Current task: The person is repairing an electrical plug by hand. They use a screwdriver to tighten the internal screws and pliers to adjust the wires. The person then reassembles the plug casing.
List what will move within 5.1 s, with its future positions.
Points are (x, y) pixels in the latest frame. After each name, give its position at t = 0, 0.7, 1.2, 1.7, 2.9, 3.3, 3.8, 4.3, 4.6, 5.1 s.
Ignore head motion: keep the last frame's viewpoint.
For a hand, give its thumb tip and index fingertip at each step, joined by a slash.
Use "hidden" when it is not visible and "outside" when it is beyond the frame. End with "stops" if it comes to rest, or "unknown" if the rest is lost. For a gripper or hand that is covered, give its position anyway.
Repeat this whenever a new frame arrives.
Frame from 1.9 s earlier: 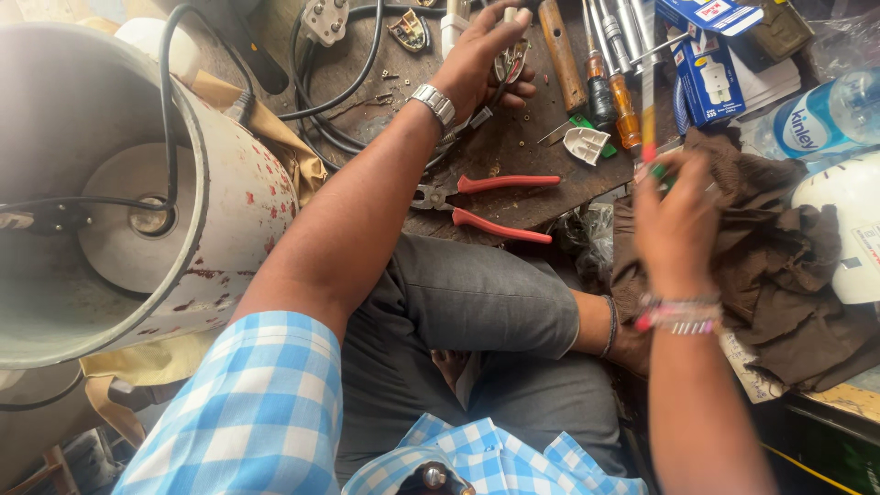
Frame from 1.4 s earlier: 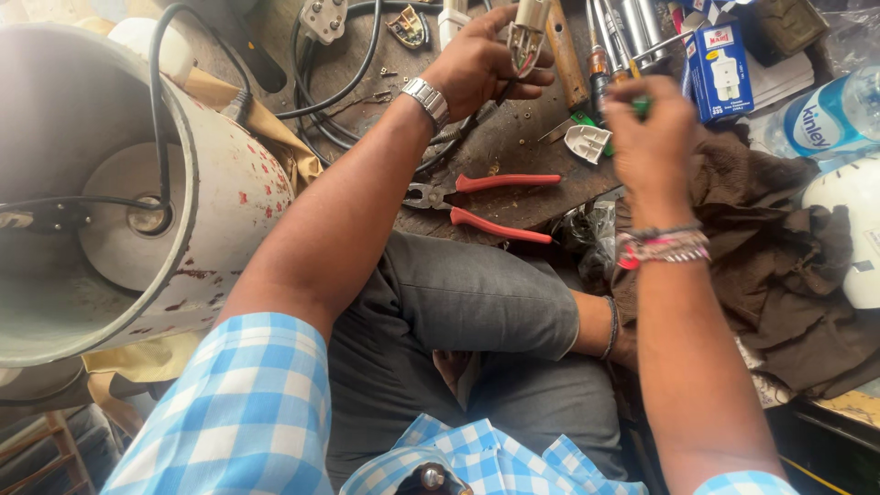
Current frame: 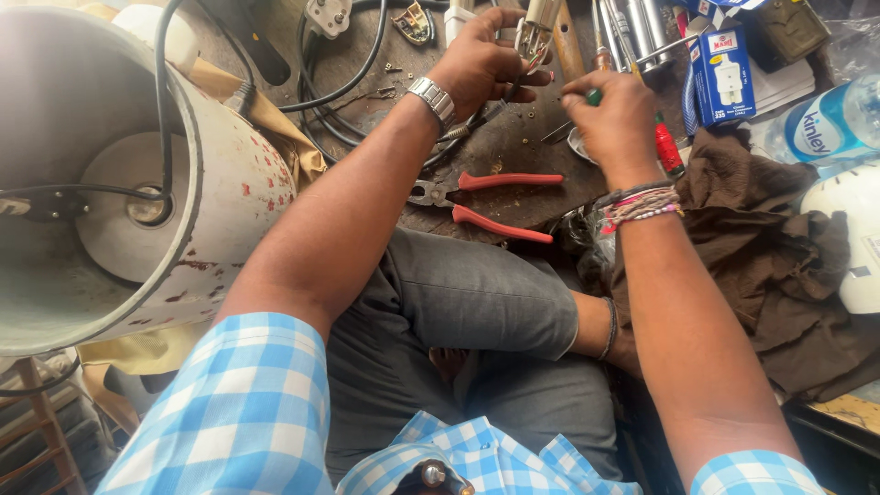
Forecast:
small green-handled screwdriver: (591, 96) (542, 143) (619, 66) (595, 54) (593, 51) (595, 56) (587, 68) (585, 72) stops
left hand: (522, 65)/(529, 15) (521, 40)/(521, 10) (535, 54)/(541, 25) (539, 60)/(543, 37) (545, 68)/(545, 40) (544, 64)/(539, 50) (540, 65)/(534, 55) stops
right hand: (568, 97)/(570, 90) (534, 152)/(538, 141) (577, 58)/(579, 55) (554, 56)/(559, 43) (556, 48)/(564, 44) (558, 52)/(565, 46) (550, 65)/(557, 60) stops

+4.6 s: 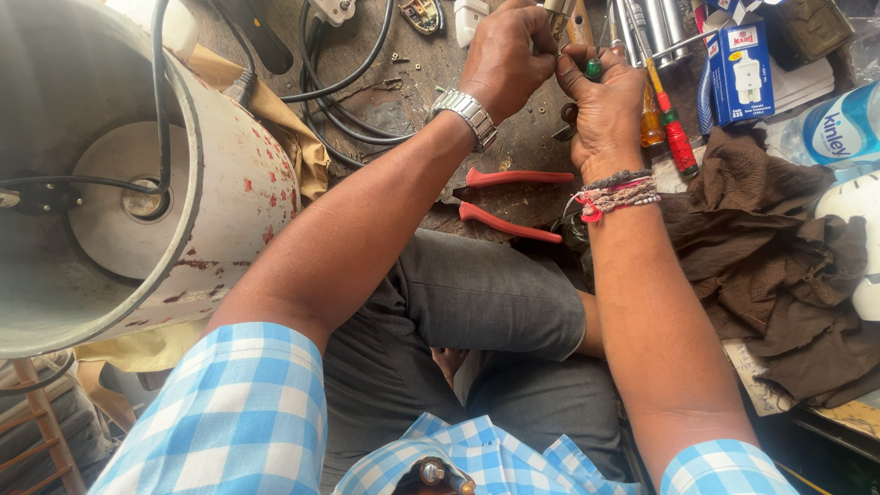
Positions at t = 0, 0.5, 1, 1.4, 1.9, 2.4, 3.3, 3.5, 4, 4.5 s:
small green-handled screwdriver: (594, 66) (593, 69) (595, 69) (604, 64) (526, 131) (532, 112) stops
red-handled pliers: (490, 197) (490, 197) (490, 197) (490, 197) (490, 197) (482, 197) (589, 108) (581, 109) stops
left hand: (550, 59)/(542, 48) (553, 59)/(545, 48) (558, 60)/(547, 52) (561, 55)/(558, 49) (546, 22)/(540, 26) (545, 25)/(538, 27) (560, 49)/(552, 50) stops
right hand: (557, 57)/(568, 54) (558, 59)/(569, 57) (562, 56)/(565, 54) (569, 59)/(571, 47) (531, 142)/(525, 119) (535, 231)/(517, 202) (584, 145)/(578, 141) (572, 147)/(569, 148) (558, 145)/(579, 151) (560, 140)/(568, 145)

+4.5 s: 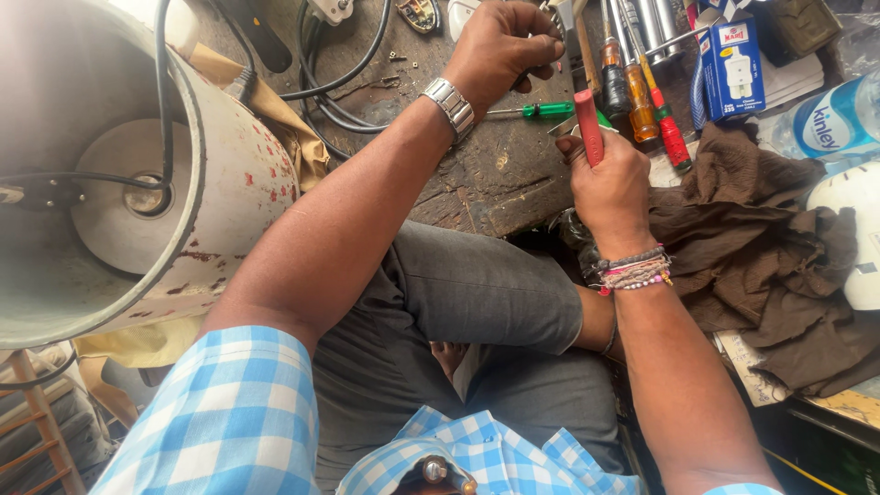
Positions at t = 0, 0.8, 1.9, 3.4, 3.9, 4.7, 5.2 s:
open white electrical plug on black cord: (553, 10) (551, 10) (552, 11) (543, 24) (549, 23) (544, 23) (538, 31)
red-handled pliers: (582, 102) (576, 102) (574, 110) (517, 170) stops
left hand: (560, 44)/(556, 43) (558, 42)/(555, 38) (552, 38)/(550, 36) (531, 48)/(524, 21) (531, 47)/(534, 7) (528, 45)/(533, 2) (516, 53)/(533, 40)
right hand: (560, 138)/(569, 143) (559, 133)/(558, 139) (573, 136)/(559, 139) (557, 58)/(559, 55) (546, 50)/(552, 38) (547, 56)/(545, 45) (539, 69)/(538, 48)

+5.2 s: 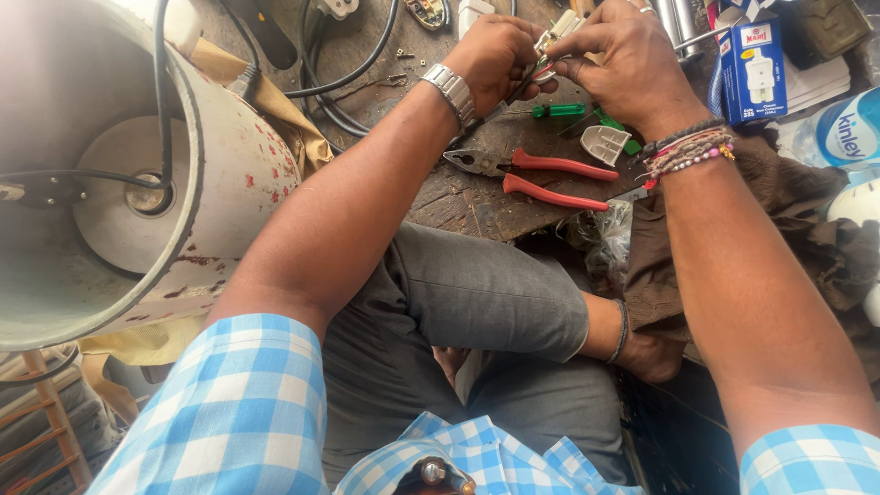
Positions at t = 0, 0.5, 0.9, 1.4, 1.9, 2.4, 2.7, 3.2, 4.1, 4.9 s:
open white electrical plug on black cord: (555, 37) (552, 49) (551, 56) (552, 57) (552, 62) (554, 61) (554, 62) (554, 65) (548, 69) (553, 63)
left hand: (533, 58)/(550, 46) (531, 65)/(554, 48) (531, 67)/(551, 50) (535, 70)/(547, 53) (540, 73)/(541, 47) (537, 72)/(543, 54) (539, 74)/(550, 59) (539, 75)/(552, 59) (537, 72)/(554, 55) (546, 64)/(550, 47)
right hand: (556, 74)/(556, 54) (555, 76)/(553, 60) (555, 80)/(549, 64) (551, 78)/(550, 63) (556, 74)/(557, 63) (567, 81)/(554, 65) (575, 76)/(553, 65) (574, 80)/(553, 72) (600, 68)/(546, 64) (595, 58)/(572, 54)

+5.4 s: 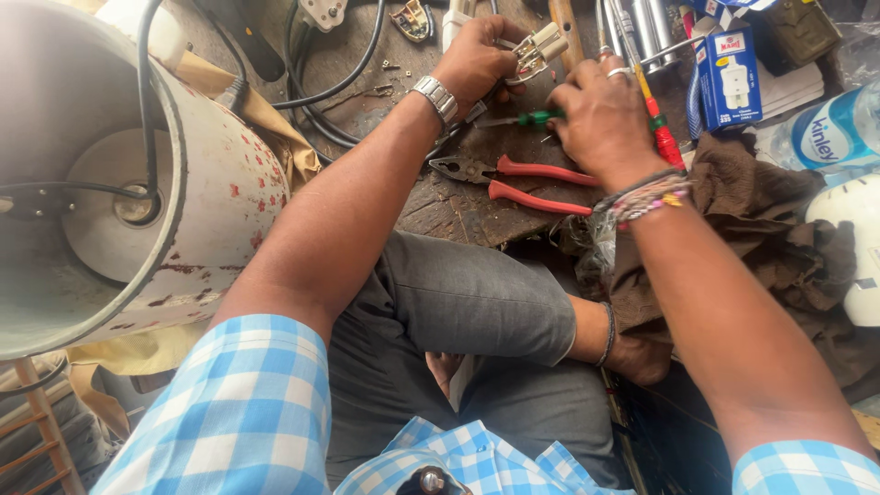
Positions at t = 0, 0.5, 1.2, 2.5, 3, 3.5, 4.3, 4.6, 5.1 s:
small green-handled screwdriver: (528, 118) (597, 28) (571, 37) (562, 40) (572, 42) (571, 38) stops
right hand: (553, 122)/(558, 106) (610, 12)/outside (573, 31)/outside (557, 26)/(551, 1) (545, 31)/(550, 3) (551, 40)/(552, 5) (542, 34)/outside (534, 35)/outside (544, 30)/outside

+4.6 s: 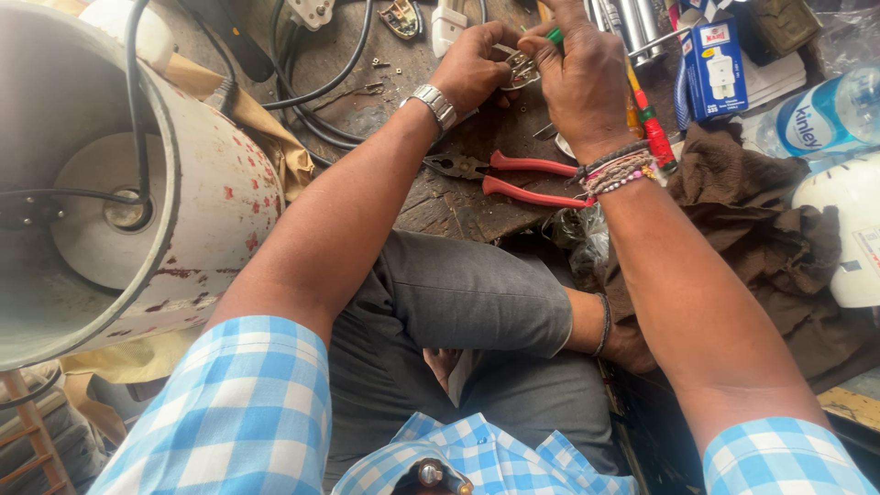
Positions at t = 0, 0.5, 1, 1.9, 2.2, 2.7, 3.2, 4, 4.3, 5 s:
open white electrical plug on black cord: (524, 66) (521, 67) (521, 68) (521, 69) (521, 68) (517, 68) (523, 56) (549, 39) stops
small green-handled screwdriver: (551, 39) (552, 36) (549, 42) (544, 41) (548, 38) (540, 38) (573, 43) (504, 147) (501, 139) (524, 129)
left hand: (512, 74)/(525, 48) (509, 76)/(522, 49) (509, 77)/(523, 48) (511, 76)/(523, 44) (511, 76)/(521, 49) (509, 76)/(524, 44) (508, 71)/(519, 39) (529, 32)/(540, 22) (536, 38)/(541, 21) (531, 48)/(535, 20)
right hand: (520, 36)/outside (529, 31)/outside (528, 42)/(532, 0) (520, 35)/outside (525, 41)/(518, 2) (524, 41)/(515, 14) (559, 20)/(566, 3) (472, 125)/(471, 117) (479, 114)/(481, 109) (506, 95)/(512, 86)

